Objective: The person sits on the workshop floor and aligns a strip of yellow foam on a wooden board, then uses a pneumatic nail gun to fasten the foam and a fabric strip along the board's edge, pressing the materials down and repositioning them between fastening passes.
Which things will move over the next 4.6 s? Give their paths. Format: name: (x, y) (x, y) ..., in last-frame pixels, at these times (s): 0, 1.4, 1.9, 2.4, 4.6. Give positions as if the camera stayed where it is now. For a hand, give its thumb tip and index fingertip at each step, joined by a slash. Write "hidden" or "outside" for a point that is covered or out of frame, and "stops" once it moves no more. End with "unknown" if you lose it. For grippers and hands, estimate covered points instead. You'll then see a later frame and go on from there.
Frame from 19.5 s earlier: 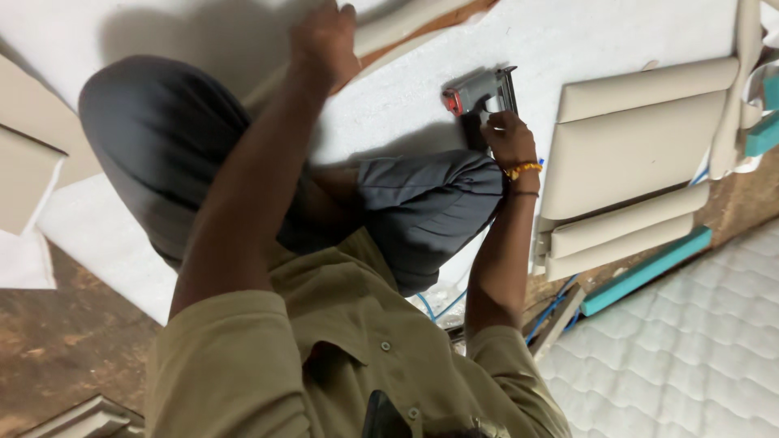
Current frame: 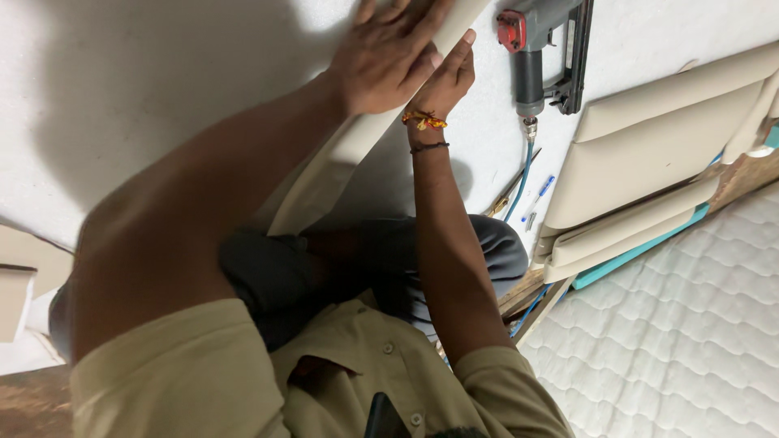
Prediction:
grey and red pneumatic nail gun: (544, 39) (574, 57) (479, 68) (469, 66) (511, 72)
long wooden board wrapped in beige fabric: (389, 103) hidden hidden (362, 91) (385, 91)
right hand: (487, 12)/(438, 15) (547, 81)/(588, 59) (479, 104)/(484, 95) (471, 106)/(478, 93) (423, 50)/(444, 31)

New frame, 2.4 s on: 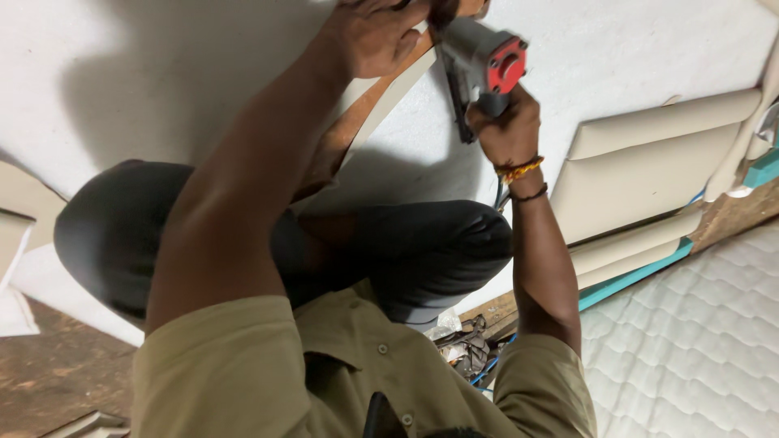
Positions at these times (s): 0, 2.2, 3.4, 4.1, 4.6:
grey and red pneumatic nail gun: (478, 66) (512, 80) stops
long wooden board wrapped in beige fabric: (375, 88) (400, 78) (431, 73) (432, 171) (423, 182)
left hand: (410, 41)/(426, 9) (414, 73)/(431, 14) (412, 136)/(416, 52) (436, 240)/(412, 159) (431, 243)/(402, 161)
right hand: (477, 107)/(484, 96) (439, 38)/(458, 30) (511, 14)/outside (461, 126)/(438, 106) (449, 147)/(425, 117)

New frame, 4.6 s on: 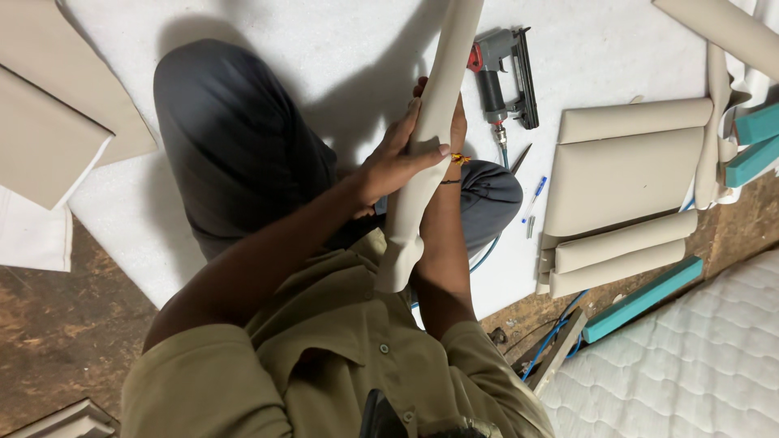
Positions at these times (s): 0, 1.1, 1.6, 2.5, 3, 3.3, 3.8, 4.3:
long wooden board wrapped in beige fabric: (438, 107) (397, 113) (389, 122) (390, 126) (391, 114) (387, 120) stops
left hand: (448, 150)/(420, 95) (376, 117)/(387, 96) (371, 150)/(370, 124) (377, 151)/(381, 119) (384, 157)/(375, 114) (384, 153)/(376, 107) (405, 116)/(391, 78) (409, 99)/(394, 54)
right hand: (458, 74)/(438, 55) (406, 121)/(416, 96) (408, 115)/(419, 89) (398, 146)/(403, 123) (396, 142)/(402, 118) (410, 116)/(410, 105) (425, 64)/(392, 67) (415, 84)/(400, 82)

